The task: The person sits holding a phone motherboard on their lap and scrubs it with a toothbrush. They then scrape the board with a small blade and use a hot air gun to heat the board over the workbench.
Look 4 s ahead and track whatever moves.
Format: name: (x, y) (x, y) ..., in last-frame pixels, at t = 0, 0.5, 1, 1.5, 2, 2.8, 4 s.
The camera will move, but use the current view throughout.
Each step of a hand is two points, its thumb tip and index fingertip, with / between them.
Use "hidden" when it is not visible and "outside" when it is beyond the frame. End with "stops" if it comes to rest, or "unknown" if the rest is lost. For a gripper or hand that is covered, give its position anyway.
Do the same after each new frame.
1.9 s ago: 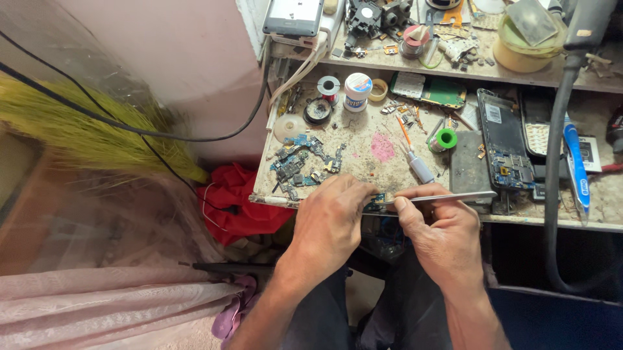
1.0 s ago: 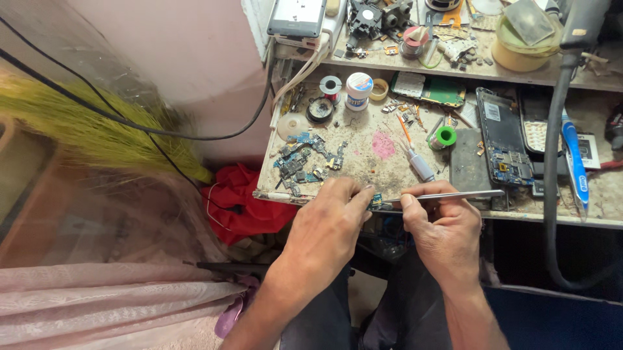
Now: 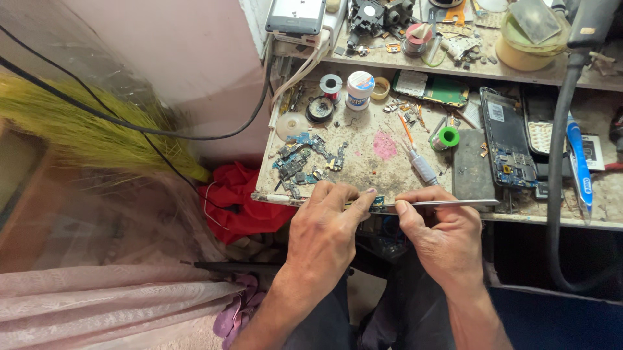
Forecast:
small blue-green circuit board: (376, 202) (375, 203) (376, 202) (377, 203) (377, 203) (376, 203) (378, 228)
metal tweezers: (441, 203) (436, 202) (445, 203) (438, 226) (440, 220) (468, 229) (482, 257)
left hand: (353, 217)/(373, 191) (350, 219)/(371, 192) (353, 216)/(372, 191) (356, 217)/(372, 191) (358, 216)/(374, 191) (359, 213)/(373, 189) (376, 239)/(371, 200)
right hand: (400, 205)/(400, 202) (398, 205)/(397, 204) (402, 205)/(402, 201) (397, 216)/(403, 207) (398, 213)/(400, 208) (424, 219)/(425, 215) (449, 241)/(430, 235)

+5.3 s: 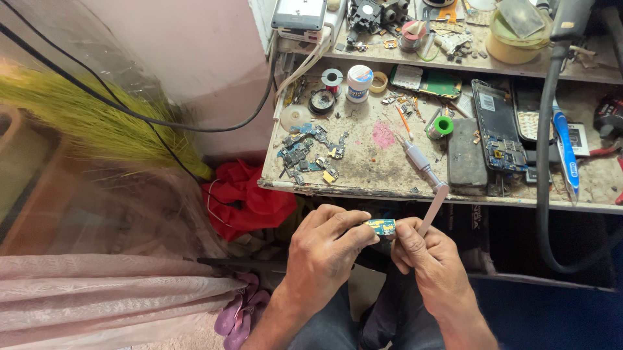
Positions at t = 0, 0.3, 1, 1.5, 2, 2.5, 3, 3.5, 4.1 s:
small blue-green circuit board: (379, 227) (378, 228) (381, 232) (379, 236) (380, 238) (375, 227) (370, 208) (364, 176) (368, 173)
metal tweezers: (429, 217) (429, 217) (425, 219) (426, 229) (419, 225) (426, 216) (421, 222) (525, 195) (479, 188)
left hand: (372, 242)/(369, 231) (368, 243)/(370, 231) (370, 239)/(370, 227) (372, 238)/(365, 227) (371, 240)/(372, 233) (369, 234)/(368, 217) (365, 206)/(368, 193) (358, 172)/(364, 160) (361, 182)/(364, 156)
right hand: (406, 227)/(390, 238) (406, 227)/(390, 238) (397, 235)/(389, 230) (394, 242)/(385, 235) (397, 239)/(385, 238) (406, 230)/(394, 235) (408, 234)/(388, 233) (500, 187)/(498, 171) (458, 188)/(489, 172)

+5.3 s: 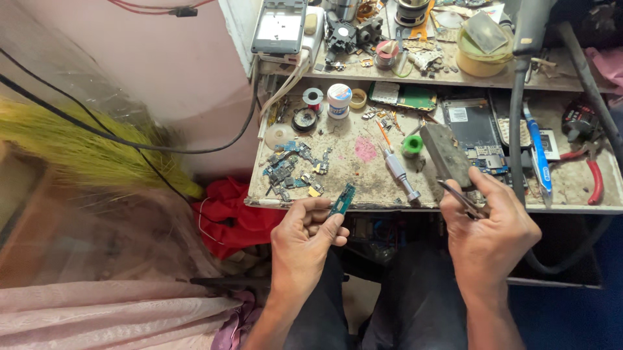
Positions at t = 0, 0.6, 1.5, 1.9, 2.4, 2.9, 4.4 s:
small blue-green circuit board: (342, 203) (341, 201) (340, 210) (342, 206) (342, 212) (344, 218) (344, 218)
metal tweezers: (460, 199) (402, 225) (386, 232) (401, 226) (393, 234) (393, 256) hidden
grey rectangular block: (447, 156) (361, 181) (354, 186) (358, 186) (358, 196) stops
left hand: (338, 217)/(330, 202) (337, 207)/(315, 210) (335, 213)/(316, 210) (336, 213)/(316, 214) (334, 213)/(316, 213) (350, 269)/(331, 244) unknown
right hand: (445, 182)/(473, 174) (380, 213)/(395, 186) (374, 220)/(389, 179) (379, 219)/(395, 177) (379, 228)/(397, 180) (410, 286)/(397, 258) outside

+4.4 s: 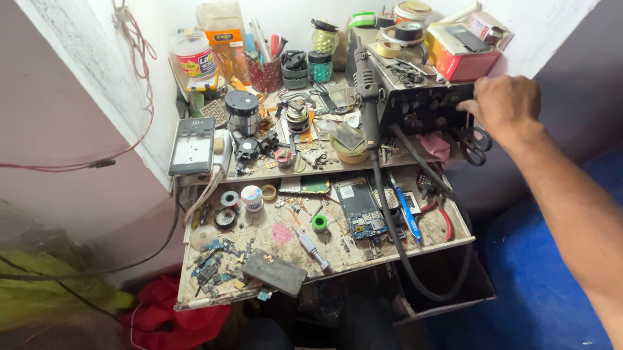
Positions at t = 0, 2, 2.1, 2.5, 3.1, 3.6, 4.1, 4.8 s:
metal tweezers: hidden hidden hidden outside (362, 324) (373, 336) (318, 316) (328, 326)
hot air gun with hose: (367, 95) (367, 95) (367, 95) (382, 75) (351, 320) (386, 318) (308, 304) (260, 261)
right hand: (458, 108)/(486, 99) (395, 123)/(409, 119) (376, 124)/(395, 116) (394, 97)/(403, 83) (407, 324)/(416, 293) (444, 308)/(432, 289) (369, 236)/(382, 221) (295, 211)/(312, 200)

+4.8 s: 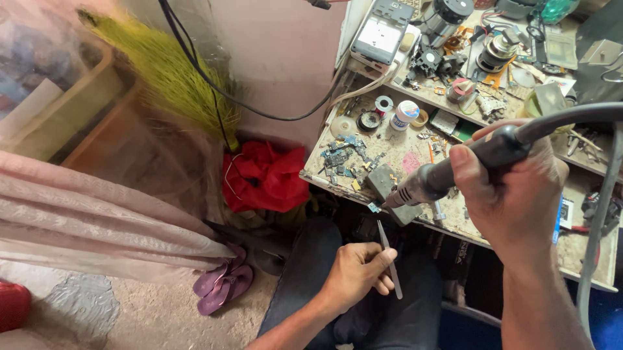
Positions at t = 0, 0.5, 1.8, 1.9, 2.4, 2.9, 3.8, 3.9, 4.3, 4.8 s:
metal tweezers: (389, 259) (397, 257) (398, 250) (398, 249) (397, 248) (397, 248) (400, 251) (401, 249) stops
hot air gun with hose: (453, 171) (449, 166) (450, 159) (449, 158) (450, 156) (446, 153) (444, 150) (443, 150) (440, 148) (439, 146)
left hand: (393, 249)/(390, 271) (399, 246)/(395, 265) (398, 239)/(397, 257) (398, 238)/(397, 256) (397, 236)/(397, 253) (396, 236)/(398, 250) (400, 241)/(402, 261) (401, 239)/(403, 259) (401, 236)/(404, 256) (400, 233)/(404, 252)
right hand: (457, 149)/(478, 149) (447, 149)/(471, 142) (440, 147)/(464, 139) (439, 143)/(463, 137) (435, 140)/(458, 138) (432, 137)/(455, 135) (431, 133)/(454, 132) (430, 133)/(452, 131) (427, 131)/(450, 132) (425, 130)/(449, 131)

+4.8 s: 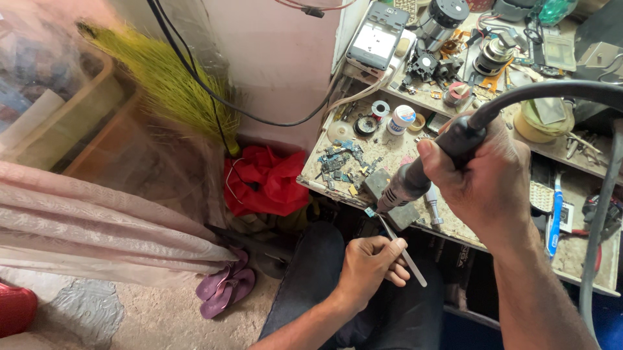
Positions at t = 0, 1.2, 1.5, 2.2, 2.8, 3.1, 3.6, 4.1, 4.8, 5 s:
metal tweezers: (402, 251) (398, 257) (392, 258) (390, 256) (391, 253) stops
left hand: (401, 240)/(405, 259) (396, 246)/(398, 266) (391, 248)/(391, 267) (388, 244)/(388, 264) (389, 242)/(391, 261) stops

